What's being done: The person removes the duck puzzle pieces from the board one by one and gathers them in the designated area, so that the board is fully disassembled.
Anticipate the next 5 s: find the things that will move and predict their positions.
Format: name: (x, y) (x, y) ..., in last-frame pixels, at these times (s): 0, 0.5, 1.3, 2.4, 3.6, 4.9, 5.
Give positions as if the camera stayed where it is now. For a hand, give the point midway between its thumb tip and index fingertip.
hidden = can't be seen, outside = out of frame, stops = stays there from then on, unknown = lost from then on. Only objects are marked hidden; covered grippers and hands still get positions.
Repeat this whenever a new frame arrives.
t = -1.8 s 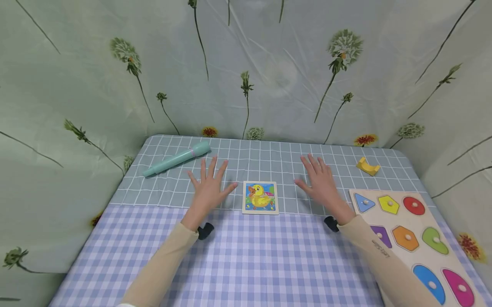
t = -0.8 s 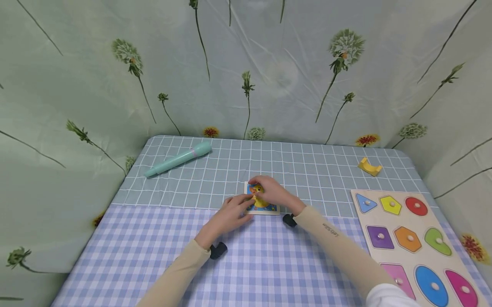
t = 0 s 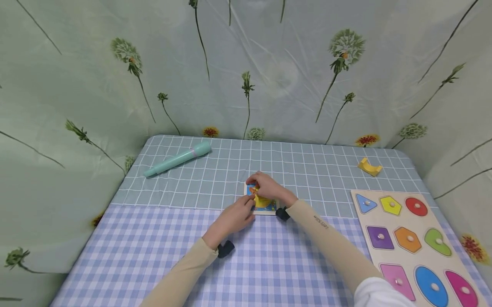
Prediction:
blue puzzle piece with orange beak: (252, 189) (252, 188) (252, 189) (263, 180) (286, 185) hidden hidden
right hand: (250, 189) (250, 189) (251, 189) (261, 176) (283, 180) (262, 184) (267, 181)

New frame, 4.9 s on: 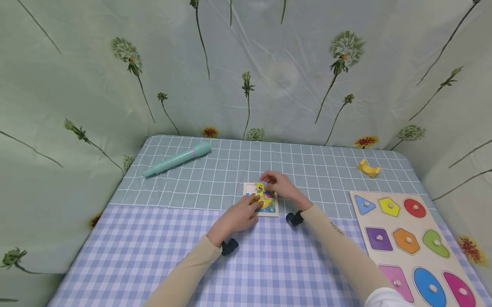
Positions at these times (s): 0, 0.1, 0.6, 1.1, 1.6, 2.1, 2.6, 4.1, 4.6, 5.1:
puzzle piece with duck head: (261, 187) (266, 184) (297, 185) (294, 186) hidden hidden hidden (295, 187) stops
blue and green corner puzzle piece: (271, 191) (271, 191) (271, 191) (271, 191) (271, 191) (271, 190) (270, 188) (305, 188) stops
right hand: (261, 185) (267, 181) (297, 182) (297, 185) (281, 186) (268, 194) (266, 188) (305, 185) (272, 196) (270, 198)

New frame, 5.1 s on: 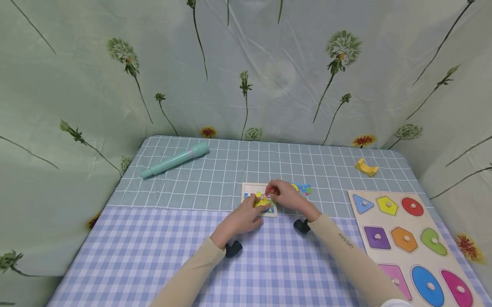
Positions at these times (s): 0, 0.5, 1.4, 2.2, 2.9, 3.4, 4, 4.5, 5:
puzzle piece with duck tail and pink flower: (271, 197) (278, 197) (306, 199) stops
yellow duck body puzzle piece: (260, 198) (260, 198) (260, 198) (259, 197) (259, 196) (286, 191) (295, 197) stops
left hand: (264, 214) (264, 214) (262, 213) (253, 213) (254, 214) (254, 213) (254, 213) (254, 213) (244, 213)
right hand: (268, 197) (278, 192) (308, 197) (261, 197) (258, 194) (287, 188) (296, 193) (288, 193) (256, 195)

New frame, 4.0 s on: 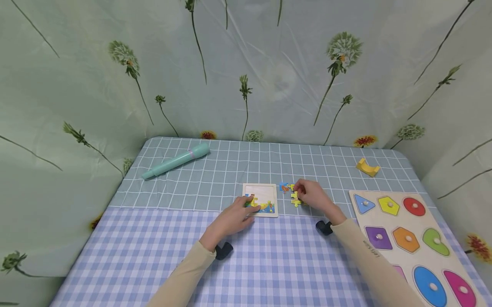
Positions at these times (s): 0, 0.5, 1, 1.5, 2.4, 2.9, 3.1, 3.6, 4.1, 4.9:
blue and yellow duck chest puzzle piece: (250, 199) (250, 199) (250, 199) (249, 198) (283, 199) stops
blue water corner puzzle piece: (270, 209) (270, 209) (270, 209) (270, 209) (270, 209) (270, 209) (270, 209) (270, 209) (268, 208) (303, 210)
left hand: (255, 214) (254, 214) (245, 214) (245, 214) (245, 214) (249, 213) (253, 214) (257, 217) stops
right hand: (296, 194) (288, 194) (256, 196) (249, 197) (284, 195) (281, 197) (282, 197) (279, 197) (268, 206) (304, 204)

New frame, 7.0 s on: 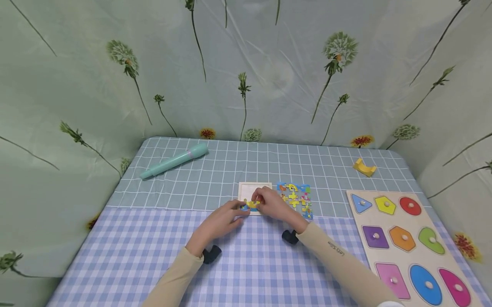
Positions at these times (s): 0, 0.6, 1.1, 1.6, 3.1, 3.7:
yellow and blue duck belly puzzle piece: (254, 206) (280, 205) (293, 210) (291, 210) (297, 209) hidden
right hand: (254, 205) (280, 202) (294, 209) (288, 208) (249, 199) unknown

